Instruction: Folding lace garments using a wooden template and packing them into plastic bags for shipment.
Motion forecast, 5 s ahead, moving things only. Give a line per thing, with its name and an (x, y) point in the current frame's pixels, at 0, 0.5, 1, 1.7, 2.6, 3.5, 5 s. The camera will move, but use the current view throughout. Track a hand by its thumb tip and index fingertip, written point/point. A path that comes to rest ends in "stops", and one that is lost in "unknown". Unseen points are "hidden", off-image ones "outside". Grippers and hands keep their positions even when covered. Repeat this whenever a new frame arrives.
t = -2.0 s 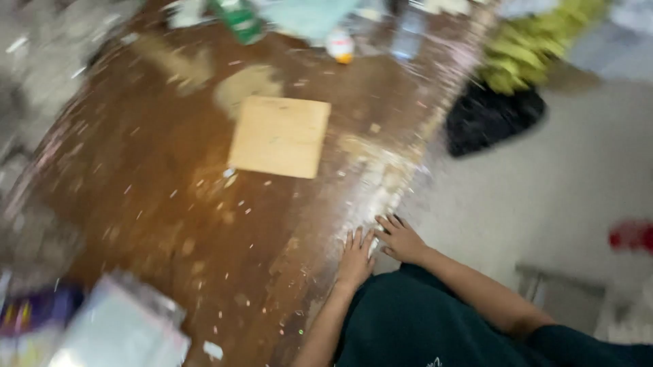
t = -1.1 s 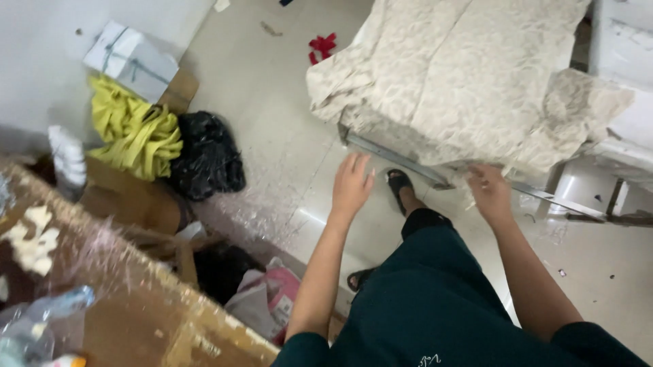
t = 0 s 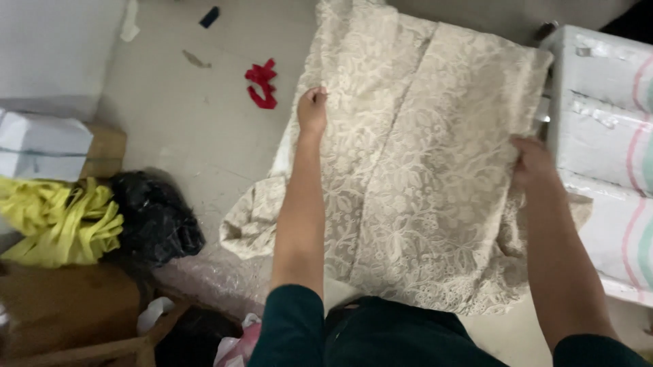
cream lace garment: (413, 163) (346, 254) outside outside outside outside outside
left hand: (319, 96)/(326, 97) (181, 346)/(191, 334) outside outside outside outside outside
right hand: (510, 140)/(507, 137) (476, 222)/(460, 197) outside outside outside outside outside

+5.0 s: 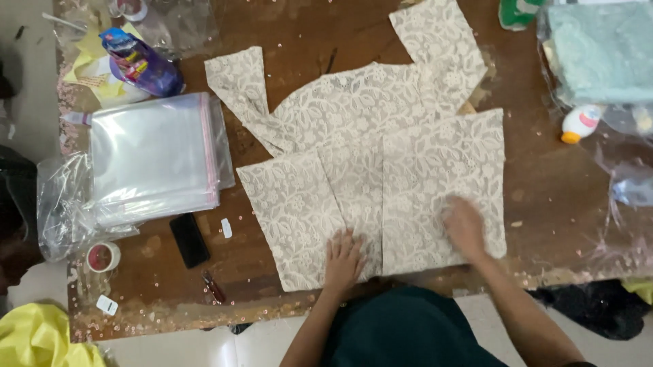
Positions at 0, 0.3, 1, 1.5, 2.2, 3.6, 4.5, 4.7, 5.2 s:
cream lace garment: (372, 173) (374, 186) (374, 186) (374, 186) (374, 186) (383, 199) (381, 188) (378, 189) (375, 186)
wooden template board: (467, 108) (467, 108) (502, 135) (584, 65) (359, 122) (361, 112) stops
left hand: (367, 254)/(365, 233) (395, 225)/(396, 205) (391, 253)/(392, 232) (383, 241)/(386, 227) (327, 149)/(317, 140) (358, 278)/(363, 260) (306, 246)/(307, 240) (301, 242)/(302, 236) (290, 262)/(278, 245)
right hand: (449, 213)/(450, 197) (515, 141)/(513, 136) (519, 149)/(541, 147) outside (385, 155)/(399, 135) (374, 209)/(380, 191) (389, 146)/(403, 140) (391, 151)/(399, 142) (248, 180)/(255, 174)

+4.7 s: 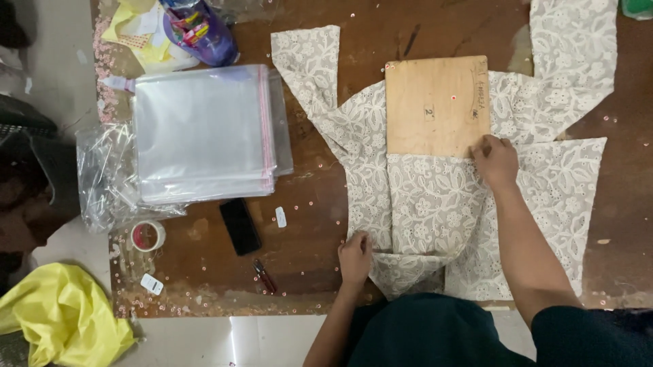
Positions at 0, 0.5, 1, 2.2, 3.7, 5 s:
cream lace garment: (449, 189) (456, 188) (489, 195) (491, 199) (500, 210) (475, 202)
left hand: (367, 240)/(367, 235) (356, 262)/(342, 242) (444, 282)/(432, 243) (406, 304)/(415, 290) (443, 316)/(438, 288) (444, 302)/(441, 282)
right hand: (475, 149)/(485, 140) (318, 170)/(323, 163) (445, 169)/(465, 154) (463, 298)/(458, 293) (531, 278)/(516, 275) (438, 266)/(430, 250)

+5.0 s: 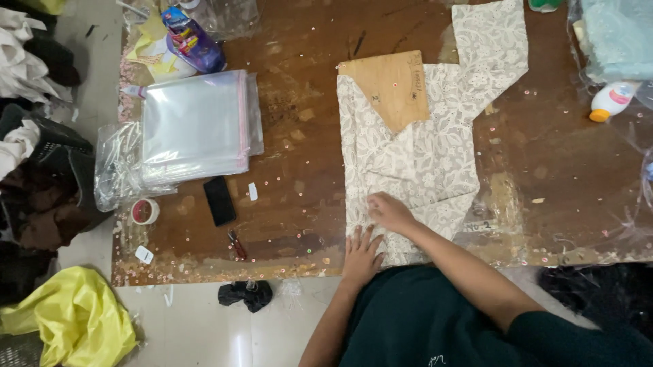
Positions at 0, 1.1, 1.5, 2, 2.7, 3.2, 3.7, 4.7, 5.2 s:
cream lace garment: (408, 163) (404, 158) (382, 155) (382, 163) (378, 166) (373, 160) (375, 153) (382, 139) (381, 160)
left hand: (384, 253)/(382, 236) (423, 225)/(421, 226) (388, 245)/(386, 247) (384, 236)/(367, 217) (291, 156)/(293, 151) (269, 184)/(274, 174) (273, 184)/(273, 179) (412, 138)/(413, 125) (368, 186)/(368, 167)
right hand: (369, 211)/(366, 202) (463, 92)/(477, 79) (344, 180)/(342, 168) (387, 231)/(392, 210) (385, 234)/(391, 210) (385, 230)/(390, 208) (369, 167)/(378, 139) (378, 159)/(386, 146) (400, 195)/(396, 178)

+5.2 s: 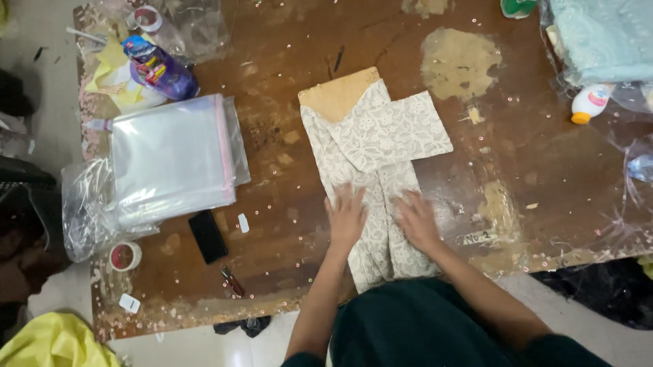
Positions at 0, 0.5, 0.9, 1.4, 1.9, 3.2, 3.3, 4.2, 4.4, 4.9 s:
cream lace garment: (375, 178) (374, 187) (368, 165) (379, 209) (382, 217) (377, 204) (376, 204) (378, 203) (383, 199) (390, 182)
wooden template board: (339, 94) (339, 94) (339, 94) (357, 155) (366, 162) (398, 262) (398, 262) (398, 262) (411, 256) (478, 241)
left hand: (365, 207)/(363, 187) (339, 238)/(352, 217) (322, 186)/(322, 186) (337, 236)/(338, 240) (339, 205)/(335, 196) (342, 250)/(341, 239) (339, 241)/(329, 232) (346, 239)/(336, 239) (362, 241)/(353, 241) (375, 229)/(377, 228)
right hand: (399, 214)/(392, 196) (423, 204)/(412, 178) (412, 158)/(413, 160) (414, 219)/(424, 220) (417, 193)/(421, 193) (425, 209)/(414, 196) (414, 214)/(404, 199) (446, 230)/(454, 232) (409, 264)/(409, 265) (527, 276)/(527, 276)

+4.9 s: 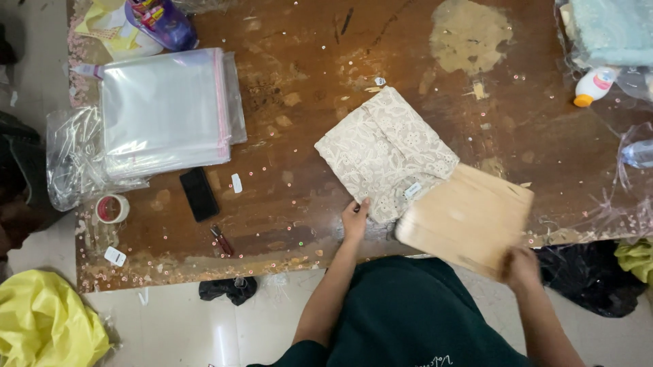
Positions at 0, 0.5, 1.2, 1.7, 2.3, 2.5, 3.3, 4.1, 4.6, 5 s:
cream lace garment: (386, 153) (363, 194) (374, 207) (372, 185) (363, 175) (365, 175) (425, 206) (420, 228) (393, 211) (385, 189)
wooden template board: (466, 219) (474, 142) (462, 128) stops
clear plastic bag: hidden hidden hidden hidden (155, 108) (154, 107) (313, 194) (349, 165) (337, 162) (362, 162)
left hand: (367, 199)/(369, 199) (333, 230)/(326, 222) (346, 203)/(327, 196) (371, 198)/(377, 191) (208, 135)/(205, 134) (199, 133)/(200, 133) (372, 233)/(366, 224) (383, 193)/(397, 187) (413, 202)/(415, 190) (452, 257)/(460, 241)
right hand: (510, 254)/(510, 253) (487, 190)/(500, 186) (391, 180)/(416, 150) (356, 170)/(378, 161) (350, 160)/(373, 154) (352, 160)/(376, 153) (418, 186)/(435, 179) (399, 221)/(400, 201) (385, 201)/(391, 191) (375, 171)/(384, 164)

